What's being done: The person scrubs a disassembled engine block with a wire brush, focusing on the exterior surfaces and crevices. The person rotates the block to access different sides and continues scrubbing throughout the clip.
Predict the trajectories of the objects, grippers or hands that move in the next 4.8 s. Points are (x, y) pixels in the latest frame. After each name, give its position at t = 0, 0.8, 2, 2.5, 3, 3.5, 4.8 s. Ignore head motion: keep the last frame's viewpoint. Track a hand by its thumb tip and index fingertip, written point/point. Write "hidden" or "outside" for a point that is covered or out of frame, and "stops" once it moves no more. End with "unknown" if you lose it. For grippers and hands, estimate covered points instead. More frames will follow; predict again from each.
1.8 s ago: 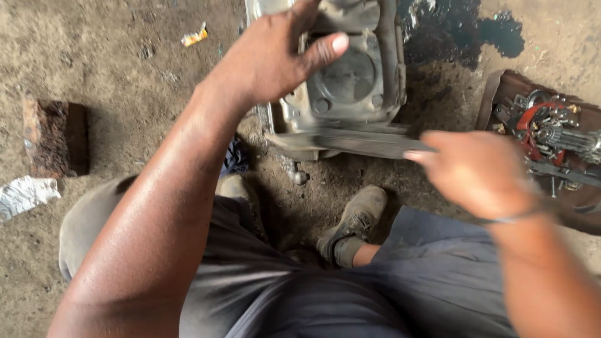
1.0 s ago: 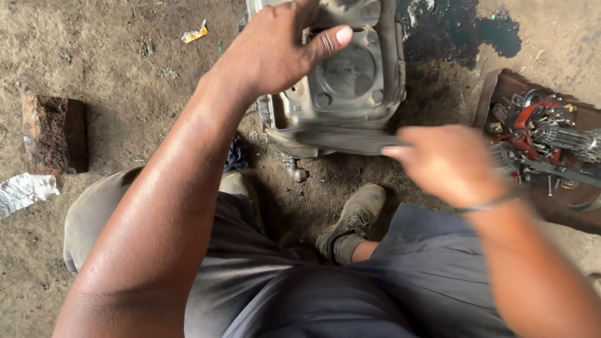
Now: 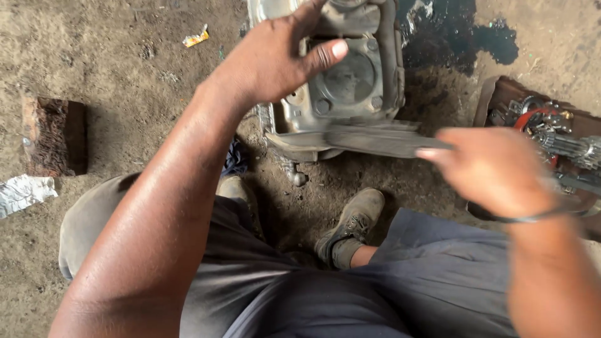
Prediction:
wire brush: (380, 142) (385, 140) (336, 143) (326, 146) (391, 141) (347, 145) (309, 150)
left hand: (345, 54)/outside (340, 63)/outside (346, 53)/(328, 21) (348, 47)/(333, 10) stops
right hand: (406, 154)/(432, 159) (409, 149)/(436, 155) (388, 151)/(411, 154) (377, 155)/(396, 158) (415, 152)/(430, 154) (393, 154)/(411, 157) (352, 164)/(375, 167)

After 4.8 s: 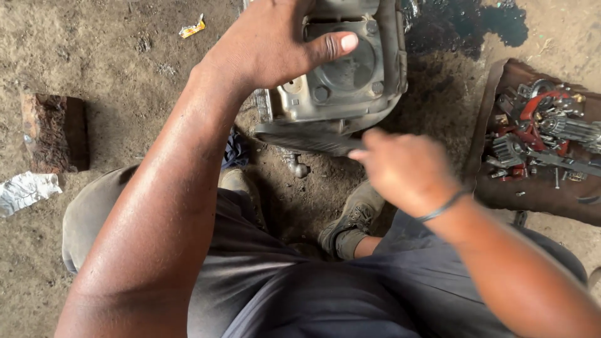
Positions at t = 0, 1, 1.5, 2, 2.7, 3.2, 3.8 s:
wire brush: (312, 140) (357, 131) (308, 141) (347, 129) (322, 135) (338, 133) (363, 124)
left hand: (349, 50)/outside (352, 46)/outside (350, 41)/outside (350, 44)/outside (348, 43)/outside (345, 38)/outside (348, 48)/outside
right hand: (356, 153)/(380, 156) (397, 144)/(423, 148) (372, 148)/(397, 153) (387, 142)/(413, 147) (374, 145)/(400, 141) (385, 141)/(407, 134) (398, 135)/(425, 132)

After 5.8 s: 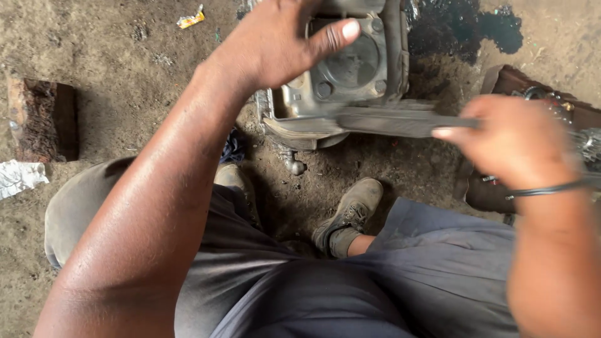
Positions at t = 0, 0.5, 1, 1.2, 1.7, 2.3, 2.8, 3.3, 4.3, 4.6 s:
wire brush: (394, 122) (325, 132) (429, 125) (400, 139) (369, 137) (405, 119) (355, 137) (381, 124) (373, 134) (424, 135)
left hand: (355, 35)/outside (351, 31)/outside (345, 33)/outside (348, 32)/outside (347, 32)/outside (344, 42)/outside (350, 36)/outside (348, 43)/outside stops
right hand: (425, 134)/(458, 130) (370, 144)/(398, 138) (473, 139)/(487, 134) (445, 139)/(465, 141) (413, 128)/(437, 122) (429, 111)/(445, 109) (404, 124)/(421, 119) (427, 113)/(446, 114) (421, 118)/(442, 111) (474, 130)/(504, 107)

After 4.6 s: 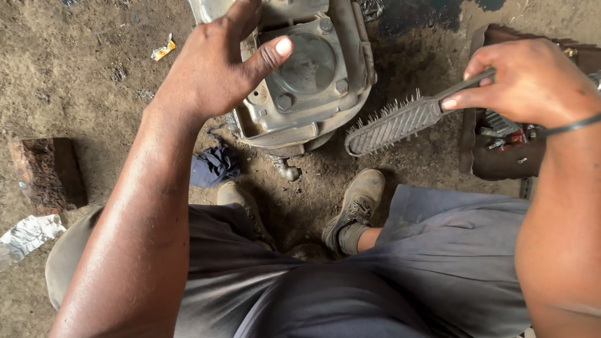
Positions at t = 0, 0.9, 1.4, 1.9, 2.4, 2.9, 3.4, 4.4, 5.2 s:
wire brush: (402, 122) (387, 114) (370, 120) (387, 112) (352, 121) (370, 109) (387, 101) (381, 113) (396, 90)
left hand: (291, 52)/outside (286, 55)/outside (290, 57)/outside (293, 55)/outside (294, 54)/outside (298, 55)/(266, 1) (297, 49)/outside (290, 40)/outside (318, 73)/outside
right hand: (449, 108)/(475, 79) (432, 94)/(423, 75) (411, 114)/(416, 92) (408, 114)/(420, 92) (399, 117)/(417, 102) (409, 111)/(425, 89) (418, 108)/(435, 82) (416, 114)/(429, 90) (398, 134)/(391, 145)

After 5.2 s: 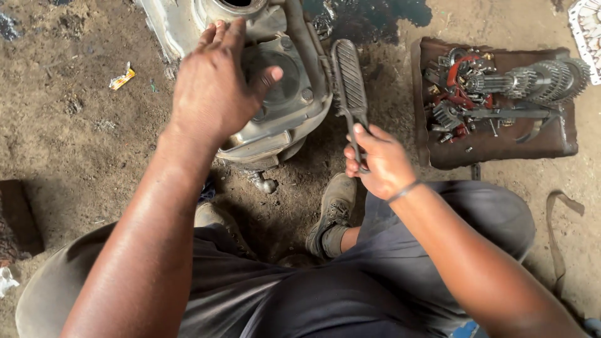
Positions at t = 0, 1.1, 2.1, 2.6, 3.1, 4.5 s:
wire brush: (351, 86) (340, 95) (334, 121) (308, 10) (339, 46) (326, 35)
left hand: (281, 76)/(234, 14) (280, 73)/(258, 14) (273, 56)/(253, 5) (270, 57)/(255, 3) (273, 57)/(257, 3) (274, 62)/(255, 4)
right hand: (360, 124)/(355, 135) (337, 134)/(334, 151) (341, 159)/(340, 179) (318, 48)/(321, 75) (349, 103)/(370, 51) (345, 106)/(341, 42)

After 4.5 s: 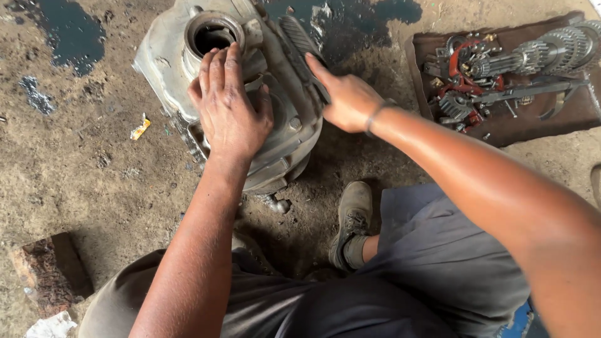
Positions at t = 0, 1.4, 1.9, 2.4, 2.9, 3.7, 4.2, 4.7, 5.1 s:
wire brush: (304, 54) (304, 51) (298, 43) (306, 60) (319, 75) (325, 85) (319, 77) (306, 58) (296, 42)
left hand: (258, 91)/(230, 45) (262, 91)/(232, 41) (262, 90)/(227, 42) (263, 89)/(226, 42) (270, 91)/(230, 42) (271, 89)/(232, 40) (269, 90)/(231, 42) stops
right hand: (336, 117)/(320, 58) (336, 117)/(316, 58) (335, 111)/(312, 53) (333, 118)/(311, 58) (348, 134)/(328, 76) (353, 148)/(337, 87) (347, 141)/(329, 82) (334, 121)/(314, 63) (324, 103)/(301, 43)

